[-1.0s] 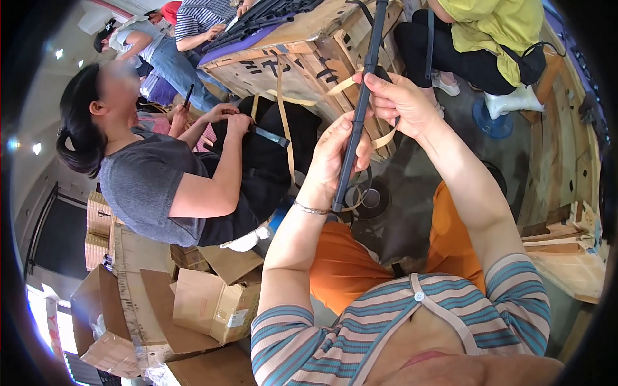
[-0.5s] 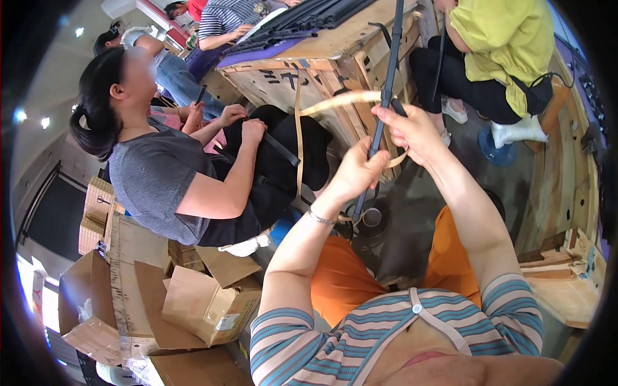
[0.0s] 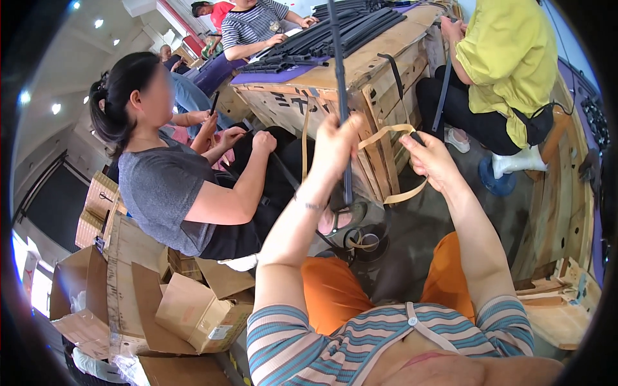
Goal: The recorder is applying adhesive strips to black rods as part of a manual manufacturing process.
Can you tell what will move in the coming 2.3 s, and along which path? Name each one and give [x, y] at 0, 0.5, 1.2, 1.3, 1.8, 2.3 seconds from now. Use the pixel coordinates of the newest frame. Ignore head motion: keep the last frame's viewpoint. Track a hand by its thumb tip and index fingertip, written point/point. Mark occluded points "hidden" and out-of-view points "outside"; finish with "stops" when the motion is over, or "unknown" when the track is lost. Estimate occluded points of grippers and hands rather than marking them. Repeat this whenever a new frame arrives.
long black rod: [342, 95] [301, 51] [310, 54] stops
tan-backed adhesive strip: [391, 128] [389, 133] [391, 128] [392, 134] [399, 155] [395, 137]
small black cutter: [417, 139] [411, 147] [415, 152] [416, 153] [413, 156] [415, 149]
left hand: [358, 117]/[354, 126] [315, 47]/[300, 53] [349, 41]/[347, 43] [350, 39]/[348, 41] [352, 38]/[349, 39] [364, 27]/[358, 31]
right hand: [404, 136]/[403, 143] [399, 146]/[396, 150] [404, 152]/[400, 156] [404, 152]/[399, 155] [402, 155]/[396, 158] [408, 150]/[403, 154]

